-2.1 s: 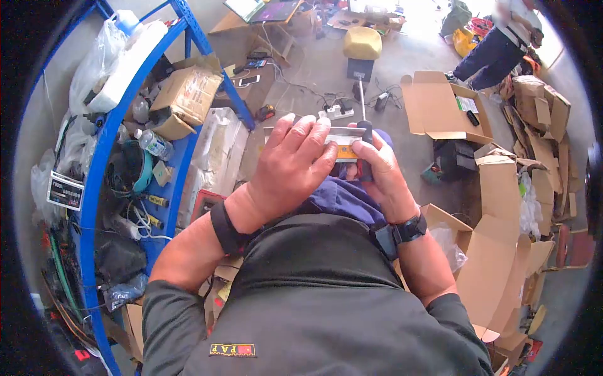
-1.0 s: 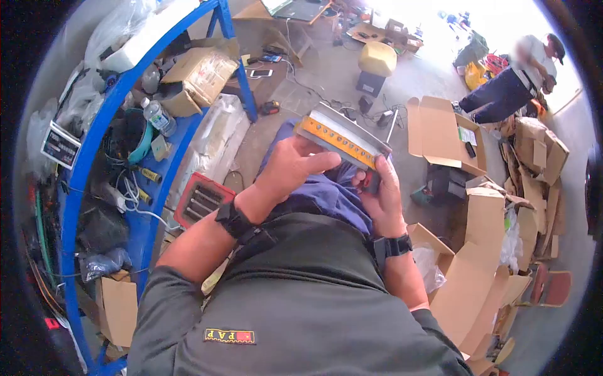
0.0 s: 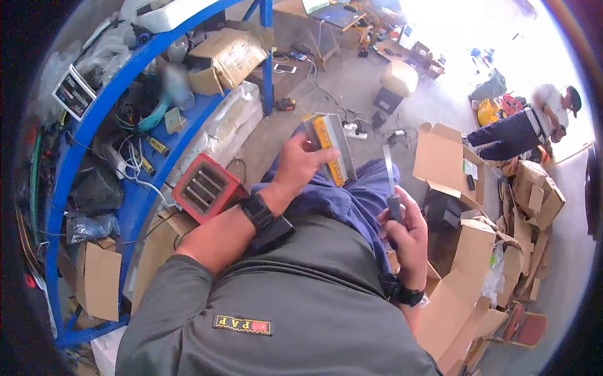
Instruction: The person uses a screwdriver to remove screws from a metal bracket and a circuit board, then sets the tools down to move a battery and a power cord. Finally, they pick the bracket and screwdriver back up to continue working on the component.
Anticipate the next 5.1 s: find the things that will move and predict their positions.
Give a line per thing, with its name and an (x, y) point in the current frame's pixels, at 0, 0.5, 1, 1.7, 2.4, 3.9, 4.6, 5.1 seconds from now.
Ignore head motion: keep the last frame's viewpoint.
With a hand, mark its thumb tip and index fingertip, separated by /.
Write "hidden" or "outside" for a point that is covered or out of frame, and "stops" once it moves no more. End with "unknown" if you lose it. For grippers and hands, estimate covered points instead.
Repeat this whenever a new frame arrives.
metal bracket with yellow strip: (332, 148) (334, 149) (334, 147) (342, 142) (330, 156) (321, 136) (321, 140) (316, 133)
black and red screwdriver: (393, 197) (370, 195) (374, 192) (367, 194) (358, 180) (361, 173) (377, 195) (374, 193)
left hand: (336, 150)/(331, 137) (340, 159)/(335, 140) (341, 161)/(335, 139) (348, 161)/(345, 138) (333, 161)/(331, 152) (328, 148)/(321, 132) (320, 158)/(314, 130) (318, 156)/(309, 129)
right hand: (389, 226)/(395, 191) (378, 224)/(383, 202) (383, 222)/(388, 201) (385, 220)/(385, 201) (376, 203)/(379, 187) (384, 196)/(380, 183) (397, 224)/(404, 204) (389, 228)/(399, 205)

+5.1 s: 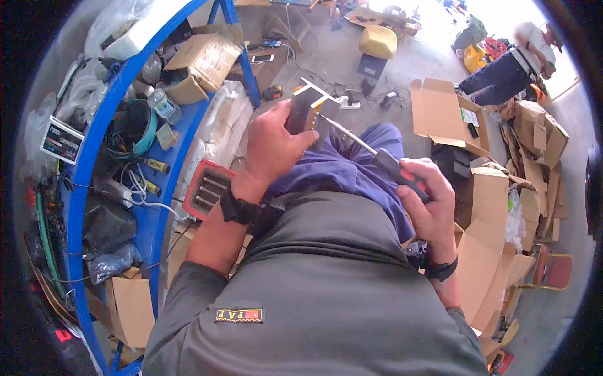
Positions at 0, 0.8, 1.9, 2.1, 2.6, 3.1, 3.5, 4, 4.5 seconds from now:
metal bracket with yellow strip: (307, 111) (304, 111) (305, 119) (306, 120) (305, 121) (304, 122) (300, 119) (302, 123) (303, 124)
black and red screwdriver: (379, 156) (387, 141) (385, 149) (387, 149) (382, 148) (383, 147) (374, 146) stops
left hand: (315, 133)/(300, 108) (313, 126)/(300, 109) (315, 140)/(299, 120) (316, 140)/(300, 119) (315, 141)/(300, 121) (314, 141)/(299, 120) (307, 137)/(294, 112) (309, 139)/(297, 117) (314, 142)/(300, 117)
right hand: (402, 187)/(406, 163) (424, 153)/(424, 140) (438, 162)/(432, 138) (424, 172)/(441, 138) (423, 171)/(434, 140) (417, 172)/(436, 136) (411, 175)/(415, 143) (413, 171)/(417, 145) (418, 171)/(421, 145)

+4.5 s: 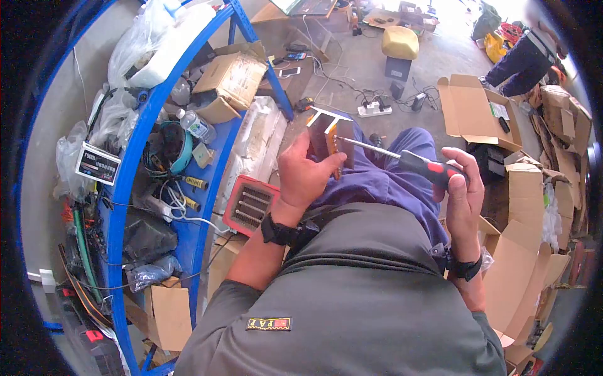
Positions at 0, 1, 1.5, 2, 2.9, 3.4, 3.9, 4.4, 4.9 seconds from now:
metal bracket with yellow strip: (331, 139) (330, 140) (330, 139) (329, 137) (324, 130) (330, 124) (330, 126) (333, 128) (334, 129)
black and red screwdriver: (403, 158) (400, 159) (399, 160) (399, 159) (400, 157) (415, 156) stops
left hand: (343, 156)/(327, 132) (338, 156)/(323, 132) (337, 156)/(323, 133) (341, 153)/(324, 134) (335, 150)/(314, 127) (341, 150)/(319, 120) (339, 153)/(319, 126) (341, 154)/(322, 128) (342, 156)/(323, 130)
right hand: (443, 178)/(447, 151) (445, 173)/(443, 147) (437, 179)/(441, 148) (431, 183)/(440, 148) (434, 174)/(431, 151) (455, 159)/(436, 152) (453, 164)/(441, 147) (453, 158)/(441, 145) (448, 162)/(443, 144)

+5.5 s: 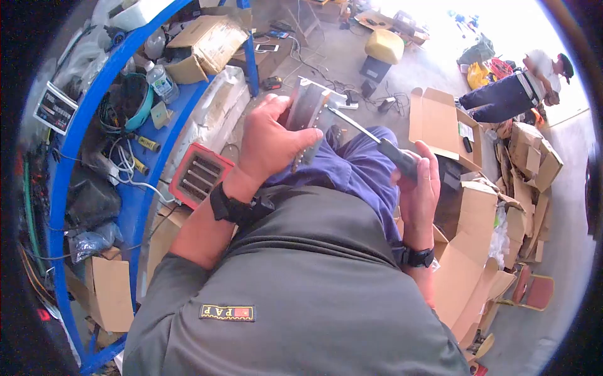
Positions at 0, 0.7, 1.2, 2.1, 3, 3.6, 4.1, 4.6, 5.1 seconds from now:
right hand: (418, 164)/(420, 144) (427, 160)/(424, 141) (428, 160)/(419, 141) (416, 163)/(425, 140) (412, 162)/(413, 142) (413, 160)/(410, 143) (400, 173)/(409, 147) unknown

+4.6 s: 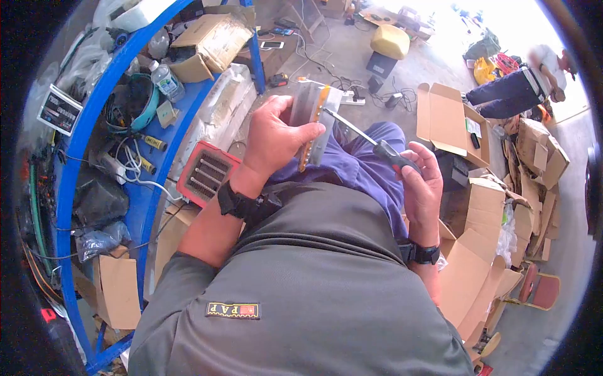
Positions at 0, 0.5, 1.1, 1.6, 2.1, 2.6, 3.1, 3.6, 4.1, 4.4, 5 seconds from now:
metal bracket with yellow strip: (314, 122) (316, 125) (320, 128) (325, 133) stops
left hand: (318, 126)/(305, 104) (319, 129)/(306, 106) (325, 131)/(315, 111) (329, 130)/(328, 119) stops

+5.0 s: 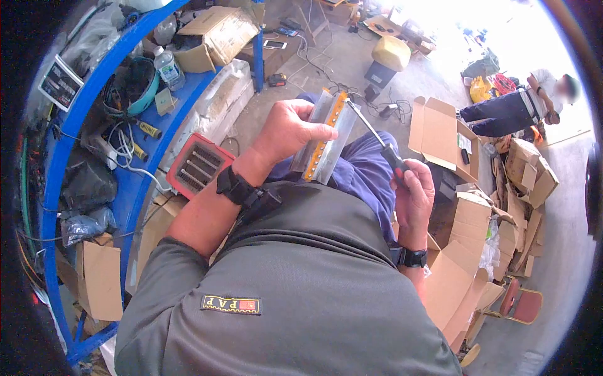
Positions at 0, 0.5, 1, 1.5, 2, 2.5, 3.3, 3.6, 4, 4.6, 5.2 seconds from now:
metal bracket with yellow strip: (326, 136) (327, 136) (327, 136) (341, 127) (337, 131) (342, 145) (342, 155) (335, 149) (331, 145) (322, 131) (293, 100)
black and red screwdriver: (385, 148) (387, 147) (379, 144) (385, 137) (384, 137) (404, 155) (298, 124) (292, 135) (270, 135) (240, 167) (230, 178)
left hand: (334, 132)/(329, 123) (333, 134)/(328, 122) (328, 131)/(330, 125) (343, 117)/(353, 105) (335, 121)/(345, 116) (339, 136)/(350, 127) (340, 151)/(355, 136) (334, 147)/(348, 130) (330, 143)/(346, 127) (311, 136)/(331, 123) (283, 101)/(291, 89)
right hand: (407, 173)/(409, 162) (408, 172)/(409, 160) (400, 166)/(399, 155) (408, 160)/(405, 149) (407, 162)/(400, 153) (423, 172)/(413, 164) (320, 112)/(316, 111) (313, 126)/(307, 121) (290, 123)/(282, 126) (263, 150)/(255, 160) (262, 152)/(250, 155)

